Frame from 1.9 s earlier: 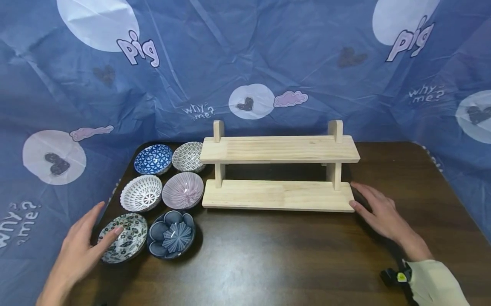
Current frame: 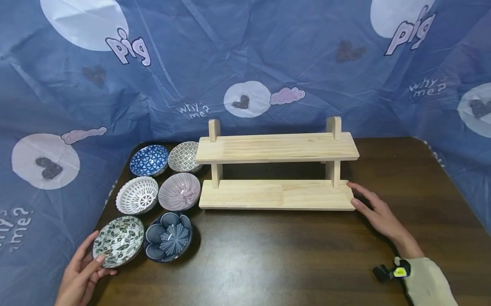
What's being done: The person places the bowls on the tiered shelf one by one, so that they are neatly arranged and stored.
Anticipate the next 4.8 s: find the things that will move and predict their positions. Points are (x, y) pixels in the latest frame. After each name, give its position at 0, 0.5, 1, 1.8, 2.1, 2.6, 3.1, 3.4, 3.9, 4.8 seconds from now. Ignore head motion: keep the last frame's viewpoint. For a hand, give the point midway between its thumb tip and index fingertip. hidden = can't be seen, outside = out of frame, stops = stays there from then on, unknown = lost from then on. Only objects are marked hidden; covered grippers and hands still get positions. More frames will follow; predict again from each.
white bowl with dark green floral pattern: (118, 241) (118, 242) (116, 242) (114, 228) (119, 221) (133, 210) (152, 200) (159, 195) (175, 184) (195, 167)
left hand: (107, 238) (107, 240) (104, 240) (100, 228) (104, 222) (117, 210) (135, 199) (142, 193) (157, 182) (177, 164)

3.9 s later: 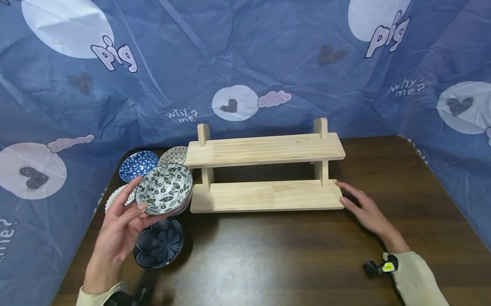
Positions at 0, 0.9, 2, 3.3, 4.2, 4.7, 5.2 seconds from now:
white bowl with dark green floral pattern: (164, 189) (184, 171) (209, 156) (241, 142) (260, 138) (269, 137) (280, 136)
left hand: (146, 188) (165, 169) (191, 154) (221, 140) (239, 137) (248, 135) (258, 135)

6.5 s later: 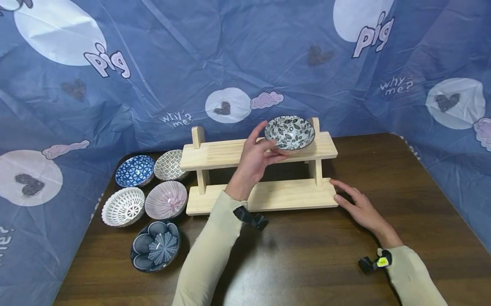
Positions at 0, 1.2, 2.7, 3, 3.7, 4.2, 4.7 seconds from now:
left hand: (267, 133) (256, 134) (217, 159) (208, 165) (188, 178) (173, 191) (162, 202)

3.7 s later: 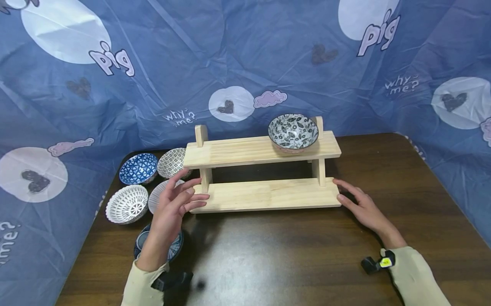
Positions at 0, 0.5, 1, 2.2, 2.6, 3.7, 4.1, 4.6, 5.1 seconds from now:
left hand: (191, 176) (177, 189) (165, 200) (127, 223) (122, 230) (148, 234) stops

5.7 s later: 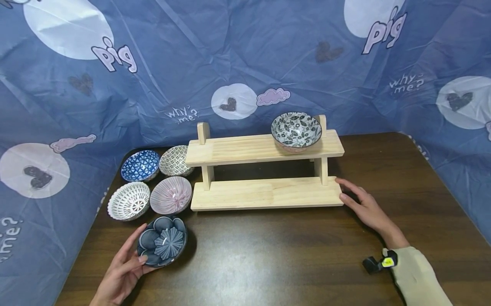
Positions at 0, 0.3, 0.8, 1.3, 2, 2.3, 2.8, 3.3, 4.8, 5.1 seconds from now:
dark blue flower-shaped bowl: (163, 241) (162, 242) (165, 242) (166, 233) (174, 214) (176, 204) (181, 191) (189, 176) (220, 149) (226, 145)
left hand: (149, 236) (148, 236) (151, 234) (152, 227) (158, 209) (160, 201) (164, 189) (172, 174) (202, 150) (208, 146)

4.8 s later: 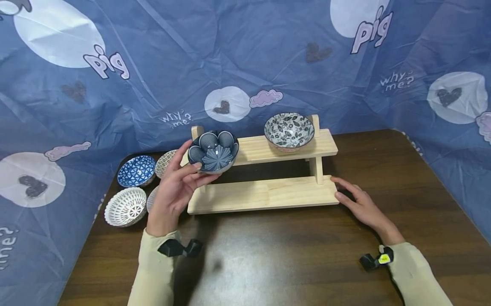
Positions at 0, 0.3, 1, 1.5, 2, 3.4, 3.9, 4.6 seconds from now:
dark blue flower-shaped bowl: (213, 152) (219, 147) (233, 141) (237, 138) stops
left hand: (196, 153) (202, 149) (215, 141) (219, 139) (221, 137) (211, 156) (206, 170) (190, 186)

